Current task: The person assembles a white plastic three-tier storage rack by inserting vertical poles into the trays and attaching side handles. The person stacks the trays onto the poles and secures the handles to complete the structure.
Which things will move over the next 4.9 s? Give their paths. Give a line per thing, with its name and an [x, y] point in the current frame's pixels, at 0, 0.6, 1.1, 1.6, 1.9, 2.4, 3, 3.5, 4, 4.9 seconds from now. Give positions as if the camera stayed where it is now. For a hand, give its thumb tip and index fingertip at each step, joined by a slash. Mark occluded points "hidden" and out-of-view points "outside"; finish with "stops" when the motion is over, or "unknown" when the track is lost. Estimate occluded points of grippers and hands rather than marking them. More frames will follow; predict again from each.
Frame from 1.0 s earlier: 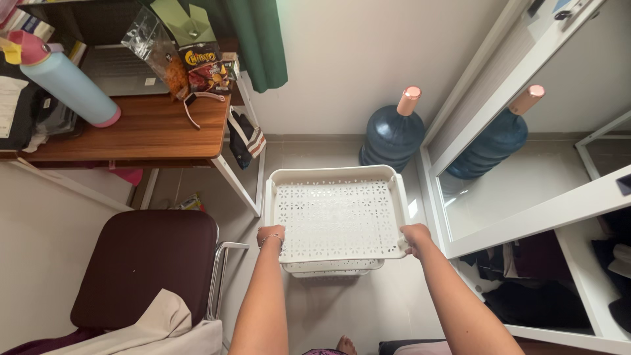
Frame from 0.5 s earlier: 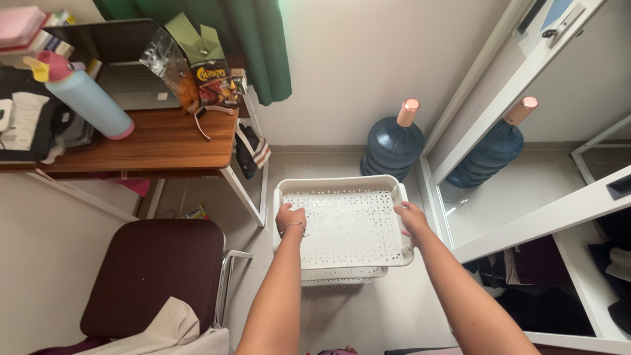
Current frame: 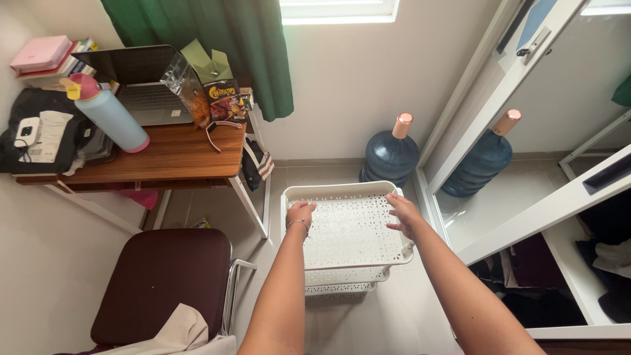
white plastic three-tier storage rack: [345, 236] [347, 244] [348, 249] [348, 252] [348, 252] [349, 253] [348, 250] [347, 247] [344, 248] [339, 250]
left hand: [315, 205]/[308, 205] [311, 196]/[306, 200] [310, 198]/[306, 203] [309, 199]/[304, 203] [309, 203]/[306, 203] [326, 204]/[324, 207] [331, 206]/[327, 206] [296, 228]/[283, 226] [300, 239]/[292, 239] [295, 247]/[282, 255]
right hand: [387, 197]/[387, 195] [392, 189]/[390, 188] [393, 192]/[391, 192] [392, 193]/[390, 194] [392, 195]/[390, 196] [396, 198]/[393, 199] [410, 203]/[408, 204] [413, 227]/[418, 228] [404, 234]/[414, 235] [395, 240]/[407, 239]

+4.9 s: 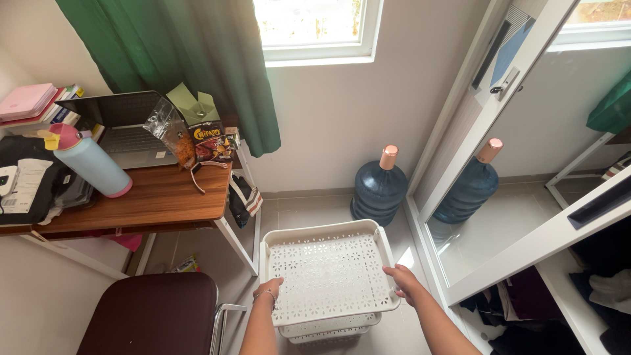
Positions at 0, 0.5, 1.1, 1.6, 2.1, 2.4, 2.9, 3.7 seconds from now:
right hand: [384, 267]/[396, 265] [384, 269]/[396, 265] [383, 270]/[395, 265] [383, 270]/[395, 265] [383, 270]/[394, 265] [384, 270]/[395, 265] [384, 272]/[395, 266] [417, 197]/[417, 196]

